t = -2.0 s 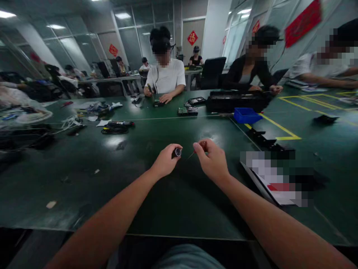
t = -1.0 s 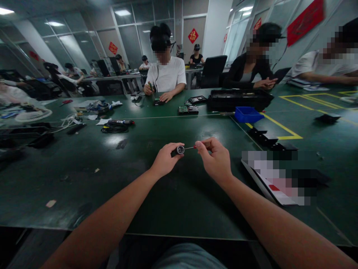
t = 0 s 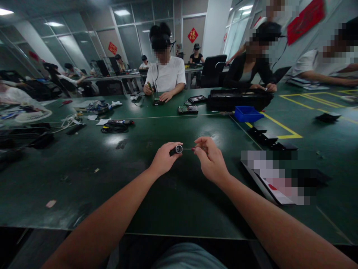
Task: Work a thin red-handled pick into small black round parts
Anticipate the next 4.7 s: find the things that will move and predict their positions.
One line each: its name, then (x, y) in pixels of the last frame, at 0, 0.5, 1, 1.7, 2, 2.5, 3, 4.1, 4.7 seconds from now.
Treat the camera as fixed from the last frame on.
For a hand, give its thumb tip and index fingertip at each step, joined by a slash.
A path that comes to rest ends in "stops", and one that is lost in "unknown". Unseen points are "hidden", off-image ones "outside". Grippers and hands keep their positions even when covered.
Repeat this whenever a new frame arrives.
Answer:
right hand: (196, 147)/(194, 143) (206, 136)/(203, 141) (202, 139)/(199, 142) (200, 141)/(197, 145) (200, 141)/(197, 143) (195, 144)/(194, 146) (197, 145)/(192, 147) (201, 139)/(198, 143) (196, 143)/(195, 147)

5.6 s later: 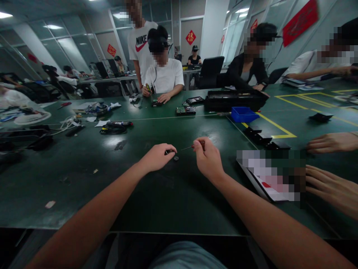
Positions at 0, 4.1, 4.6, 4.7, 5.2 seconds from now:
small black round part: hidden (21, 171) (59, 152) (72, 147) (146, 141)
left hand: (174, 153)/(177, 154) (22, 165)/(18, 163) (62, 149)/(60, 141) (74, 144)/(72, 136) (148, 137)/(150, 127)

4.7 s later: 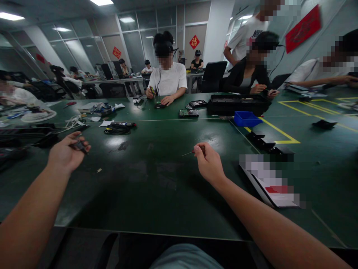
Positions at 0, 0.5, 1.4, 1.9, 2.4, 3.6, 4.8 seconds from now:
small black round part: (79, 146) (151, 142) (175, 153) stops
left hand: (81, 142)/(80, 134) (153, 139)/(155, 129) (176, 157)/(181, 148) stops

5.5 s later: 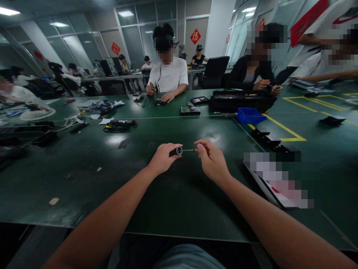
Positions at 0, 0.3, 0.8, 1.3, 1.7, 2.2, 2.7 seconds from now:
thin red-handled pick: (195, 150) (197, 147) (200, 146) (196, 149) (198, 149) (201, 145) (201, 145)
left hand: (181, 155)/(183, 146) (181, 154)/(184, 144) (180, 156)/(184, 147) (181, 159)/(184, 149) (179, 154)/(181, 146) (186, 151)/(183, 151) (192, 161)/(192, 158)
right hand: (198, 145)/(194, 145) (205, 139)/(200, 143) (206, 140)/(202, 144) (198, 145)/(196, 147) (199, 144)/(198, 147) (204, 141)/(201, 143) (205, 141)/(201, 142)

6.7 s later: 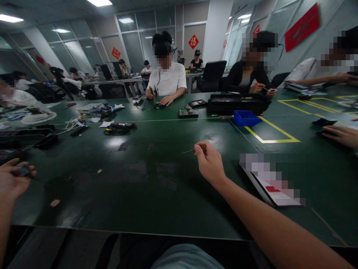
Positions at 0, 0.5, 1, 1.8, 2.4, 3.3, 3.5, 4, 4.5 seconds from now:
small black round part: hidden (51, 159) (108, 148) (179, 157) (177, 154) (176, 152) (178, 154) (177, 154) (178, 158)
right hand: (196, 146)/(194, 148) (196, 146)/(194, 149) (196, 146)/(194, 148) (193, 148)/(193, 154) (197, 145)/(195, 146) (199, 144)/(196, 145) (203, 140)/(199, 144) (203, 142)/(199, 145) (193, 148)/(192, 149)

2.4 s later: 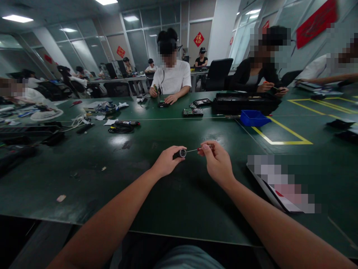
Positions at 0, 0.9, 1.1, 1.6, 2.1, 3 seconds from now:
small black round part: (181, 153) (181, 152) (183, 153) (182, 154) (182, 157) (170, 141)
left hand: (184, 158)/(187, 149) (184, 158)/(186, 148) (185, 158)/(188, 148) (184, 158)/(187, 149) (184, 161)/(188, 152) (178, 141)/(177, 142)
right hand: (203, 144)/(200, 146) (205, 144)/(202, 145) (210, 140)/(205, 144) (210, 141)/(205, 145) (199, 148)/(197, 149) (207, 143)/(204, 145)

